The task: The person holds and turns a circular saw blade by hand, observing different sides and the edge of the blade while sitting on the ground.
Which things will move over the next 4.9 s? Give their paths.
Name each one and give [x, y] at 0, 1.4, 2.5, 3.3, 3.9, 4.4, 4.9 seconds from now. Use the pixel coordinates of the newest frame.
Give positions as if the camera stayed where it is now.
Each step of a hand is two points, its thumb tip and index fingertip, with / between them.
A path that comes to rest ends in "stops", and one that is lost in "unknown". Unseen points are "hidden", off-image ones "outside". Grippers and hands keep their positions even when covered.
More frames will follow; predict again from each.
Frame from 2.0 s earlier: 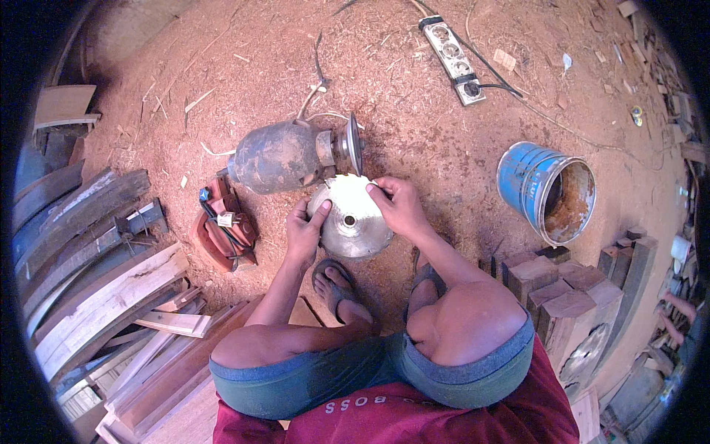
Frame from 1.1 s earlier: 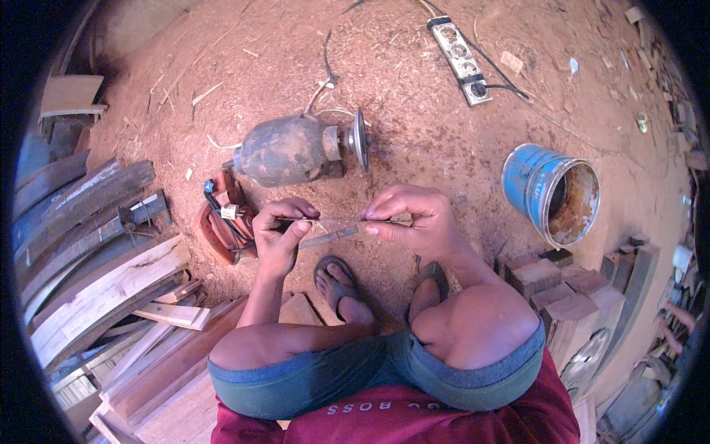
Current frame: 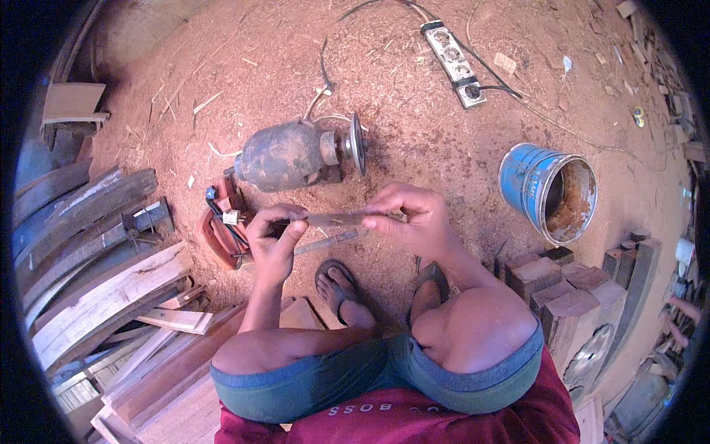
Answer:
circular saw blade: [333, 220] [347, 214] [347, 214] [347, 214] [348, 214] [330, 216] [332, 223]
left hand: [304, 224]/[294, 216] [323, 202]/[321, 200] [323, 201]/[321, 200] [323, 201]/[322, 200] [323, 200]/[322, 199] [302, 204]/[297, 197] [305, 206]/[301, 198]
right hand: [368, 224]/[370, 214] [368, 187]/[370, 185] [369, 186]/[369, 183] [369, 186]/[369, 183] [369, 185]/[369, 185] [365, 195]/[366, 161] [366, 205]/[366, 166]

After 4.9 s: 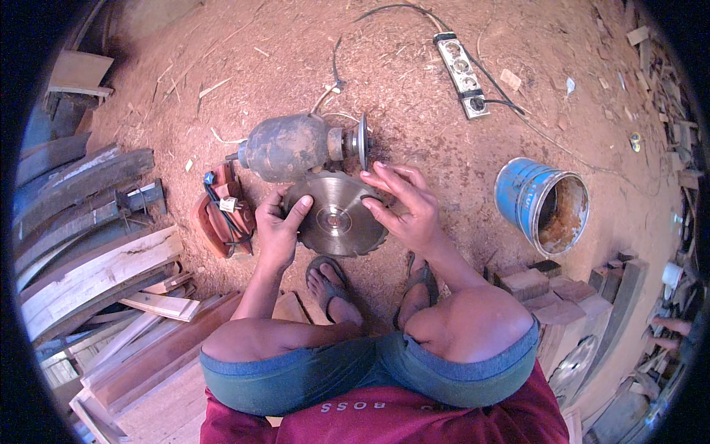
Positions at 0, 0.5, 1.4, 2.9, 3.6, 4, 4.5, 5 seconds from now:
circular saw blade: [334, 216] [330, 211] [349, 213] [348, 219] stops
left hand: [308, 198]/[304, 189] [301, 195]/[300, 187] [326, 199]/[325, 197] [327, 218]/[323, 203] [314, 225]/[310, 219] [314, 224]/[311, 215] [325, 206]/[323, 196] [324, 207]/[323, 199]
right hand: [370, 201]/[375, 162] [371, 200]/[379, 168] [377, 191]/[375, 190] [376, 206]/[376, 200] [372, 230]/[374, 218] [373, 228]/[375, 215] [377, 195]/[376, 177] [374, 204]/[371, 174]

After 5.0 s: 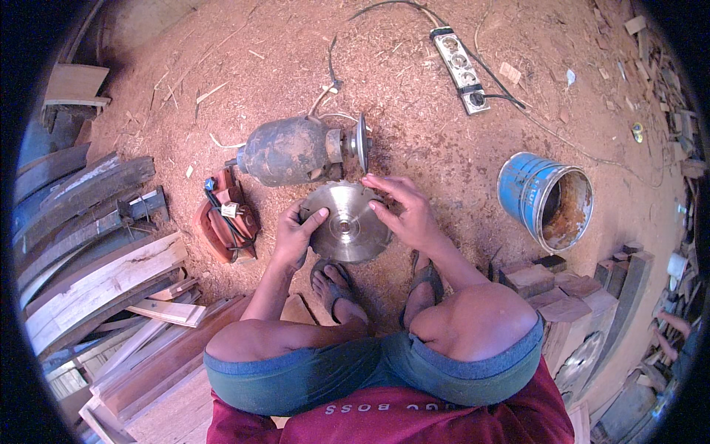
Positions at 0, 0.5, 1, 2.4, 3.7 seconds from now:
circular saw blade: [345, 224] [343, 224] [336, 217] [325, 226] [315, 226]
left hand: [325, 210]/[324, 202] [324, 210]/[321, 199] [307, 223]/[299, 215] [301, 278]/[300, 270] [264, 221]/[254, 188]
right hand: [375, 205]/[370, 176] [373, 208]/[372, 180] [375, 215]/[381, 203] [392, 202]/[399, 179] [371, 207]/[386, 152]

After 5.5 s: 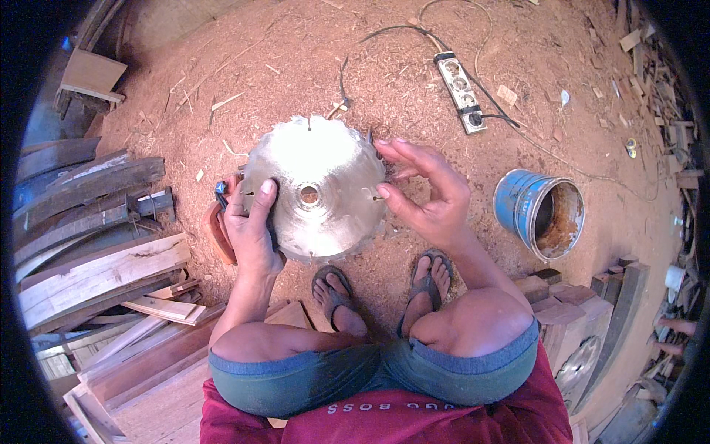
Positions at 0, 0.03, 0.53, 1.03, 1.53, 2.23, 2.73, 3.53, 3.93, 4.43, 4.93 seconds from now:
circular saw blade: [311, 193] [310, 192] [307, 191] [308, 189] [310, 189] [308, 191] [318, 202] [329, 220] [331, 218] [322, 221] [336, 218]
left hand: [269, 184]/[266, 167] [268, 184]/[265, 166] [264, 183]/[258, 164] [266, 182]/[263, 165] [268, 181]/[266, 165] [267, 184]/[263, 167] [279, 196]/[272, 181] [311, 241]/[308, 229] [313, 245]/[311, 233] [296, 223]/[287, 213] [297, 222]/[292, 213]
right hand: [384, 189]/[394, 140] [384, 189]/[395, 140] [383, 193]/[396, 143] [378, 193]/[388, 141] [381, 193]/[391, 145] [381, 196]/[390, 149] [387, 189]/[398, 145] [388, 188]/[378, 174] [388, 188]/[378, 175] [391, 206]/[385, 193] [393, 229]/[385, 215]

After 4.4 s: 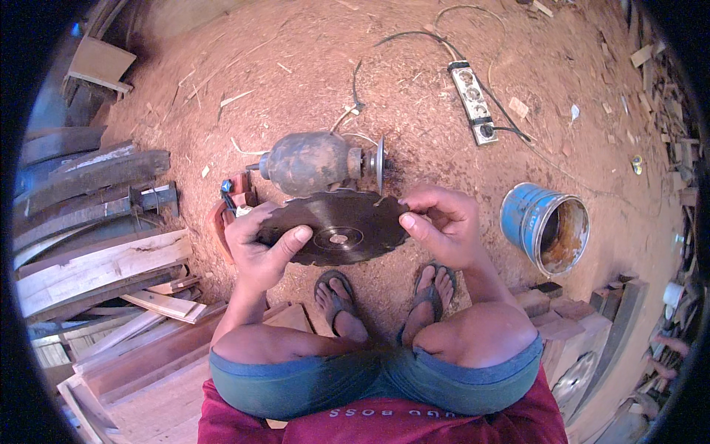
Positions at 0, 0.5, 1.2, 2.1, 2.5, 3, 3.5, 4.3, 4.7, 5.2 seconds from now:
circular saw blade: [336, 230] [350, 228] [347, 225] [357, 223] [360, 234] stops
left hand: [310, 230]/[300, 219] [310, 229]/[305, 219] [310, 230]/[304, 221] [334, 213]/[331, 205] [343, 218]/[342, 217] stops
right hand: [406, 218]/[401, 205] [408, 242]/[402, 228] [404, 234]/[399, 224] [399, 219]/[398, 214] [393, 213]/[392, 215] [393, 209]/[392, 210] stops

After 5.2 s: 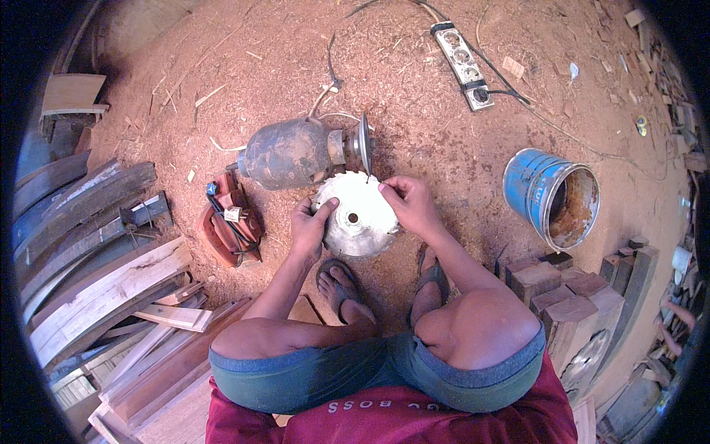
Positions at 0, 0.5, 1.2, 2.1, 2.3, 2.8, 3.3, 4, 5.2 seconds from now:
circular saw blade: [353, 216] [353, 215] [334, 219] [335, 228] [336, 228] [329, 214] [333, 211] [353, 219] [355, 215]
left hand: [334, 202]/[330, 200] [334, 199]/[329, 202] [312, 207]/[302, 195] [311, 208]/[304, 196] [311, 208]/[305, 195] [297, 207]/[289, 194] [301, 212]/[293, 208] [330, 209]/[326, 205] [332, 206]/[328, 203]
right hand: [382, 188]/[383, 189] [382, 186]/[382, 188] [382, 201]/[381, 171] [377, 210]/[376, 174] [378, 211]/[374, 181] [376, 213]/[376, 201] [385, 213]/[386, 202] [383, 193]/[382, 189] [381, 187]/[381, 187]

